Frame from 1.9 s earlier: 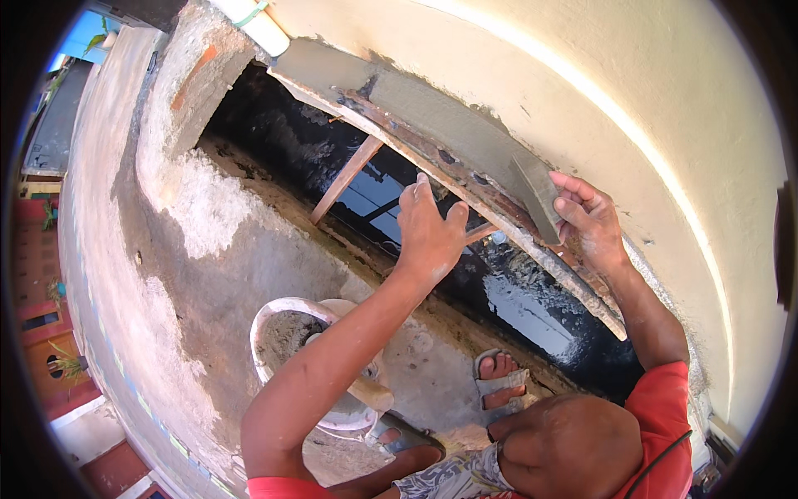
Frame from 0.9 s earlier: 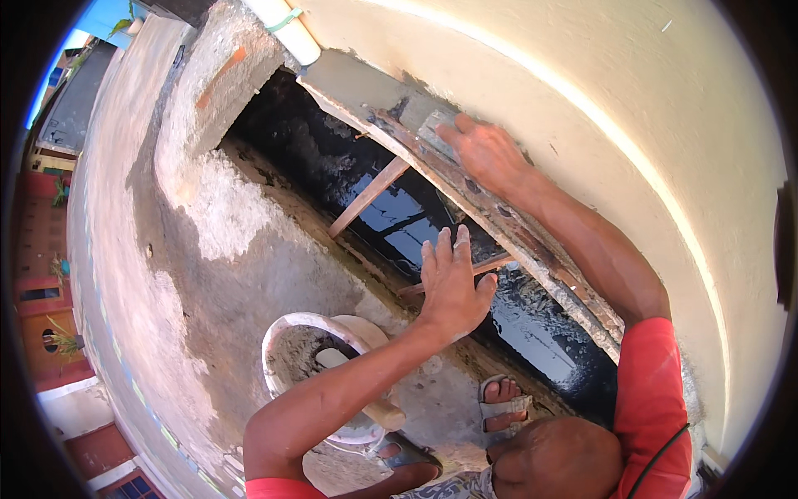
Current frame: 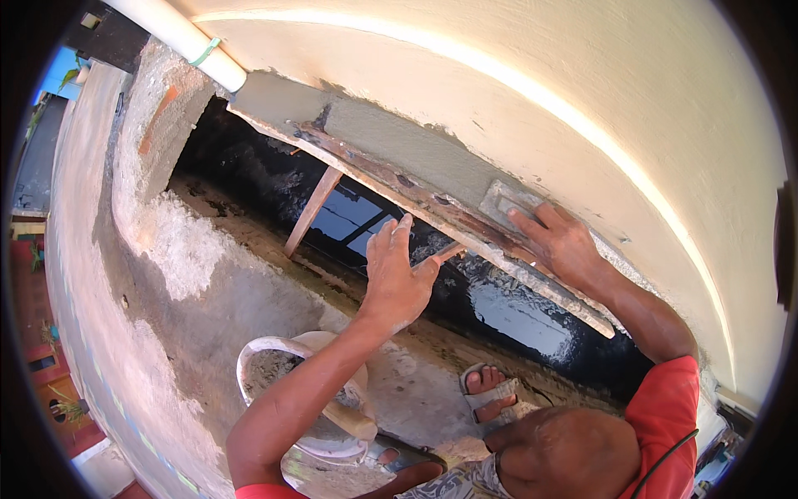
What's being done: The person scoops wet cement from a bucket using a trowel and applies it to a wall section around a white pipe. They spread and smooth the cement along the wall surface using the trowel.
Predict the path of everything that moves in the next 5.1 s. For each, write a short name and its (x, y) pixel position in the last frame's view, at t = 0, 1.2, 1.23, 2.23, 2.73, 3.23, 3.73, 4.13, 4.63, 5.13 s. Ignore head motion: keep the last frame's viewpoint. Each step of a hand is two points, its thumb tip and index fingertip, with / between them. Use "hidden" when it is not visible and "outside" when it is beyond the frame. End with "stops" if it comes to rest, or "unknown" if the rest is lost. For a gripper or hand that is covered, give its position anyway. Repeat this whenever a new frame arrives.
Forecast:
small rectangular cement float: (510, 208) (350, 121) (348, 121) (386, 139) (509, 200) (539, 218) (414, 145) (510, 194) (581, 250) (587, 260)
left hand: (432, 261)/(401, 219) (279, 472)/(259, 444) (279, 472)/(259, 445) unknown
right hand: (524, 249)/(514, 216) (375, 131)/(357, 120) (374, 130)/(357, 120) (414, 148)/(391, 134) (532, 228)/(514, 203) (559, 243)/(551, 217) (444, 160)/(422, 141) (533, 219)/(518, 192) (597, 269)/(591, 249) (605, 276)/(597, 254)

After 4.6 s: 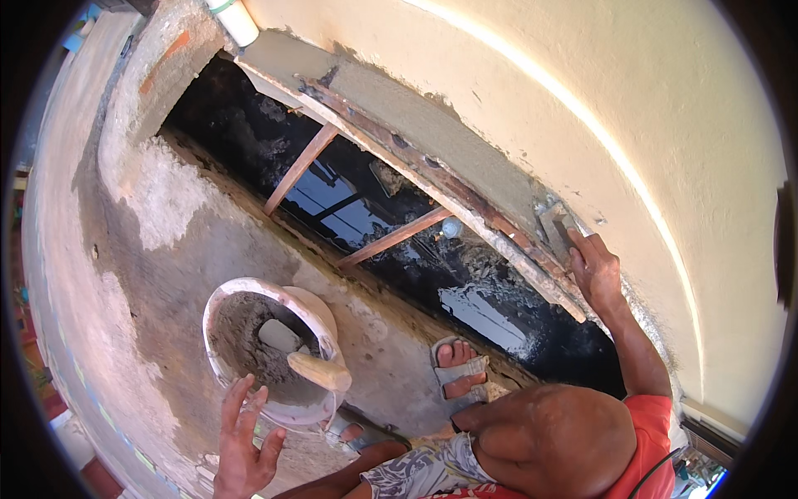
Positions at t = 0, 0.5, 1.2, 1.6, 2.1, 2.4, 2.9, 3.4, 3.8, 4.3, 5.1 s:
small rectangular cement float: (559, 230) (564, 241) (548, 205) (563, 231) (568, 207) (550, 223) (541, 206) (536, 200) (567, 230) (572, 242) (565, 234)
left hand: (286, 434)/(263, 393) (287, 436)/(265, 397) (290, 440)/(269, 399) (287, 442)/(265, 401) (289, 441)/(266, 402) (290, 444)/(267, 404) (290, 448)/(267, 409) (291, 454)/(269, 414) (287, 461)/(263, 422) (288, 460)/(266, 422) (297, 451)/(274, 413)
right hand: (573, 250)/(569, 229) (580, 257)/(575, 235) (568, 213)/(557, 191) (579, 235)/(571, 216) (581, 218)/(576, 195) (568, 239)/(558, 218) (563, 230)/(550, 201) (563, 217)/(552, 189) (585, 238)/(574, 215) (588, 254)/(580, 231) (580, 252)/(573, 230)

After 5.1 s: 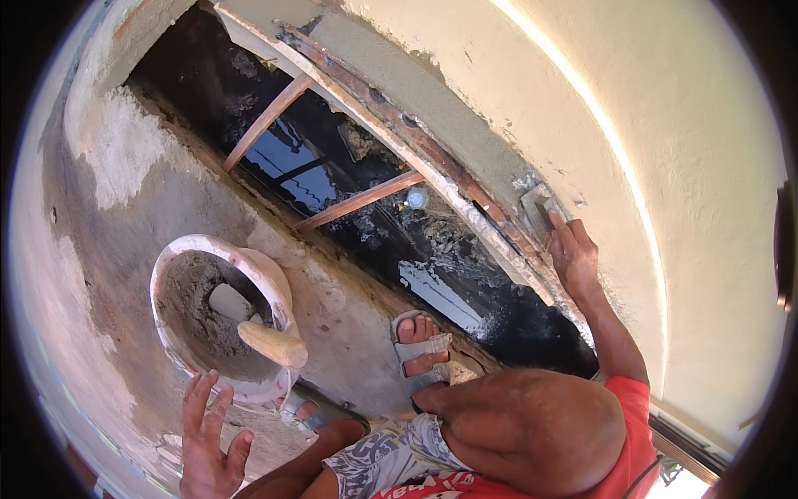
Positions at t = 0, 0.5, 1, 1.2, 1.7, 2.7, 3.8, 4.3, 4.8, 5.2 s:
small rectangular cement float: (541, 212) (482, 159) (484, 158) (511, 174) (501, 163) (538, 216) (546, 222) (545, 222) (539, 218) (528, 187)
left hand: (251, 437)/(224, 392) (240, 425)/(229, 373) (253, 402)/(242, 349) (254, 397)/(242, 346) (252, 390)/(245, 339) (254, 398)/(241, 347) (249, 408)/(232, 359) (253, 415)/(235, 367) (240, 398)/(228, 346) (393, 296)/(431, 232)
right hand: (555, 233)/(550, 209) (486, 199)/(491, 165) (485, 201)/(490, 165) (515, 219)/(516, 184) (513, 207)/(517, 173) (550, 244)/(550, 217) (561, 244)/(558, 221) (559, 247)/(555, 220) (553, 248)/(551, 217) (540, 228)/(543, 194)

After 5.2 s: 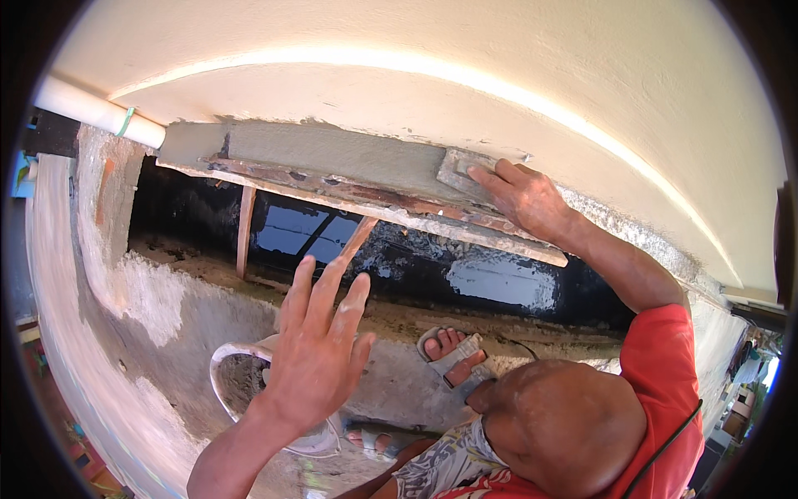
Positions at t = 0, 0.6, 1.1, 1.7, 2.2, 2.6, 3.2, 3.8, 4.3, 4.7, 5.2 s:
small rectangular cement float: (466, 172) (465, 182) (476, 185) (515, 198) (487, 191) (530, 199) (501, 201) (468, 179) (254, 141) (234, 146) (270, 146)
left hand: (358, 345)/(357, 285) (407, 240)/(394, 189) (369, 246)/(354, 196) (265, 374)/(243, 321) (269, 470)/(237, 435) (277, 485)/(231, 452) (274, 484)/(237, 453) (279, 481)/(244, 450) outside/(252, 481) outside/(256, 487) (287, 498)/(253, 472)
right hand: (502, 202)/(481, 171) (498, 216)/(474, 187) (508, 215)/(487, 188) (543, 219)/(524, 201) (521, 210)/(499, 192) (553, 219)/(537, 204) (532, 225)/(508, 208) (496, 193)/(477, 174) (281, 143)/(260, 135) (254, 149)/(241, 147) (289, 151)/(278, 144)

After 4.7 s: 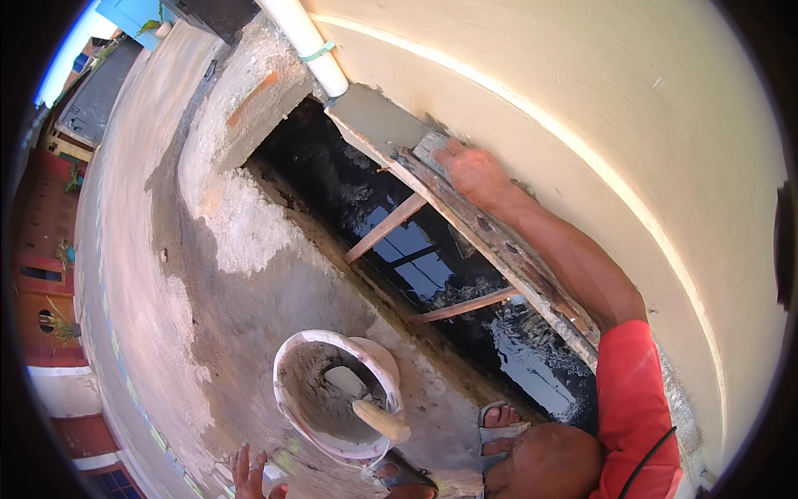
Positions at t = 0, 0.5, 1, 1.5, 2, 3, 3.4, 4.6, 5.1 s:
small rectangular cement float: (435, 152) (474, 178) (450, 162) (553, 244) (568, 255) (640, 355) (685, 438) (78, 279) hidden
white cement bucket with trowel: (338, 394) (338, 394) (338, 394) (338, 394) (340, 390) (335, 381) (261, 447) (37, 258) (51, 183)
left hand: (280, 485)/(260, 453) (285, 477)/(271, 442) (288, 487)/(275, 449) (278, 458)/(257, 418) (300, 417)/(285, 395) (311, 426)/(314, 407) outside/(262, 483) unknown
right hand: (453, 169)/(440, 157) (489, 195)/(481, 180) (472, 175)/(462, 165) (570, 266)/(564, 247) (585, 276)/(580, 256) (649, 366)/(650, 350) (697, 444)/(700, 423) (55, 293)/(82, 259) unknown

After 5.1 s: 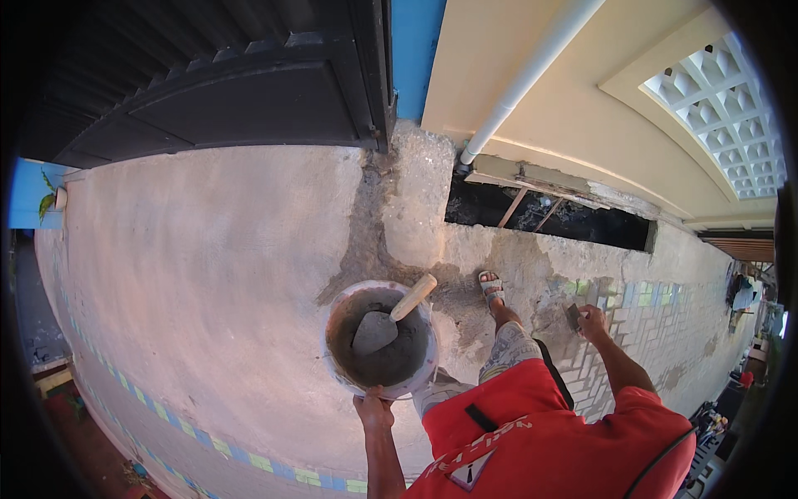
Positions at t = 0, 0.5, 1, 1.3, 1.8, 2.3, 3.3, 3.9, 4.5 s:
small rectangular cement float: (574, 318) (541, 390) (494, 474) (485, 475) (521, 435) (526, 415) (520, 233) (489, 218) (479, 200)
white cement bucket with trowel: (380, 339) (329, 353) (341, 358) (364, 358) (378, 343) (474, 288) (490, 260) (493, 250) (493, 250)
left hand: (380, 387)/(367, 374) (318, 395)/(309, 379) (314, 391)/(307, 370) (336, 390)/(328, 370) (352, 380)/(340, 360) (439, 311)/(429, 299) (472, 258)/(470, 256) (477, 219)/(481, 213) (479, 208)/(474, 203)
right hand: (580, 321)/(579, 312) (546, 395)/(549, 386) (499, 476)/(502, 470) (488, 479)/(493, 472) (525, 441)/(530, 432) (530, 421)/(531, 415) (529, 233)/(523, 228) (498, 220)/(492, 219) (489, 218)/(490, 214)

